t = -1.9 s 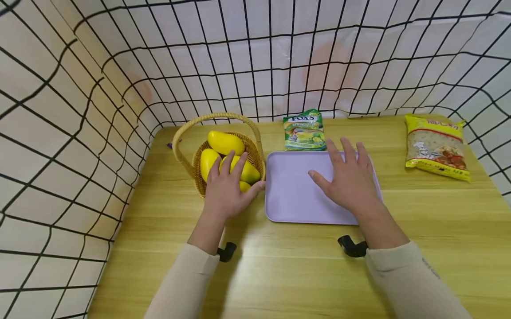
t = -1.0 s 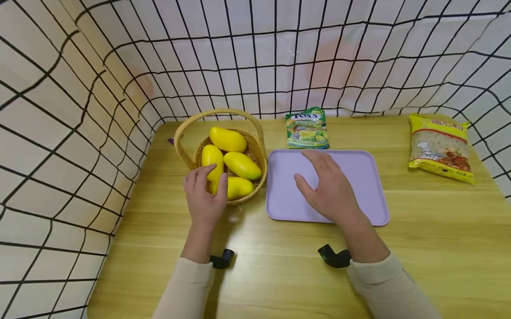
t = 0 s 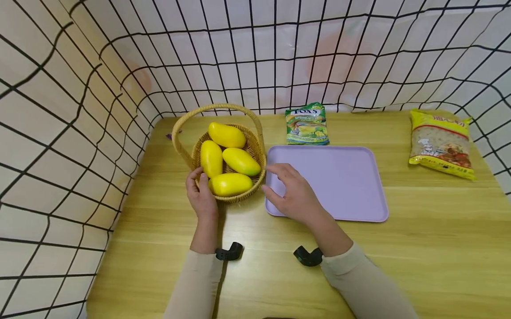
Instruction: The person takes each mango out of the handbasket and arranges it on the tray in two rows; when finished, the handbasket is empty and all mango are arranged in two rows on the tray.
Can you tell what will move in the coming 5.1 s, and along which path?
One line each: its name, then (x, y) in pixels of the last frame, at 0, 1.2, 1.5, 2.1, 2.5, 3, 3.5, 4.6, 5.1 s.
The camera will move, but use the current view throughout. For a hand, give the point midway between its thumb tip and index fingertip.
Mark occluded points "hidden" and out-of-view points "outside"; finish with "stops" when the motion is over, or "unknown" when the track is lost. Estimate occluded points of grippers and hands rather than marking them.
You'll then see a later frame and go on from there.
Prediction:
yellow mango: (231, 184) (226, 185) (226, 184) (225, 184) (225, 184) (225, 184) (224, 183) (228, 167) (244, 166)
right hand: (267, 178) (228, 183) (227, 183) (225, 182) (225, 183) (225, 183) (226, 182) (232, 169) (245, 168)

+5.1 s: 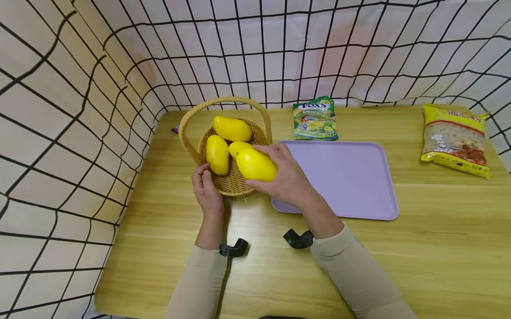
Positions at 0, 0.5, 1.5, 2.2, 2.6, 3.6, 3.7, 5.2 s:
yellow mango: (256, 165) (267, 162) (293, 148) (293, 144) (287, 147) (286, 153) stops
right hand: (253, 165) (263, 161) (293, 143) (298, 134) (294, 134) (293, 143) (292, 143) (297, 131)

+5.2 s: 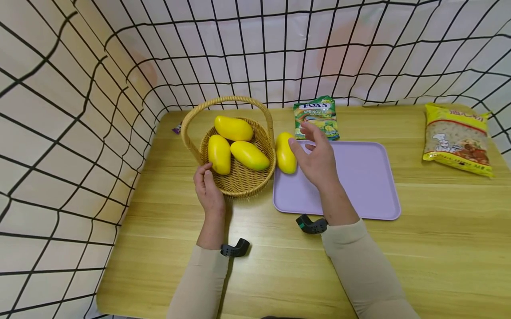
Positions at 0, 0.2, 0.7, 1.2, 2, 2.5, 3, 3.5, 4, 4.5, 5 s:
right hand: (298, 131) (294, 132) (264, 153) (245, 157) (238, 156) (239, 157) (239, 157) (240, 157) (241, 156) (241, 157) (240, 151)

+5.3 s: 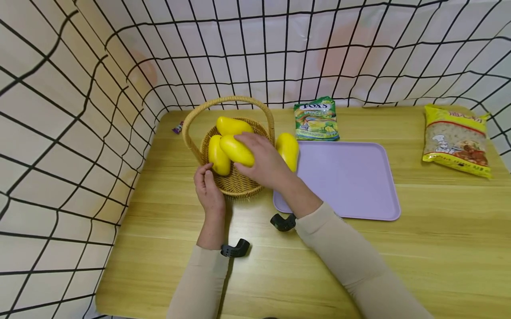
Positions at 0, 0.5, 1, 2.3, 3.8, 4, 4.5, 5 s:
yellow mango with green tip: (239, 152) (250, 157) (270, 161) (337, 147) (344, 155) stops
right hand: (239, 150) (249, 157) (269, 159) (336, 142) (347, 147) stops

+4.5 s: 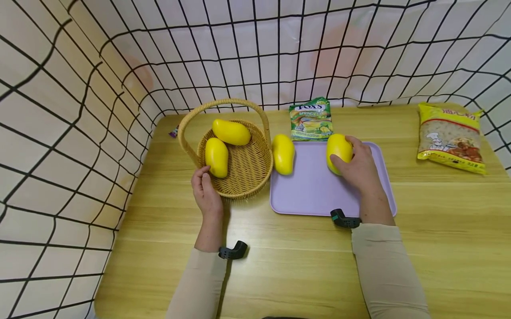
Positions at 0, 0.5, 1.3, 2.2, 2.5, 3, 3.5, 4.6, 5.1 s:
right hand: (342, 146) (344, 144) (352, 131) (285, 161) (263, 171) (241, 172) (223, 161) (216, 154) (216, 154)

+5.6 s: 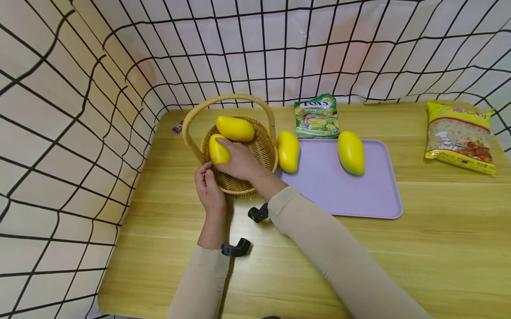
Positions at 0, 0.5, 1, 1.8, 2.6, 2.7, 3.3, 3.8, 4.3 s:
yellow mango: (220, 152) (220, 152) (220, 153) (228, 154) (252, 168) (257, 170) (282, 179) (292, 188) (293, 191)

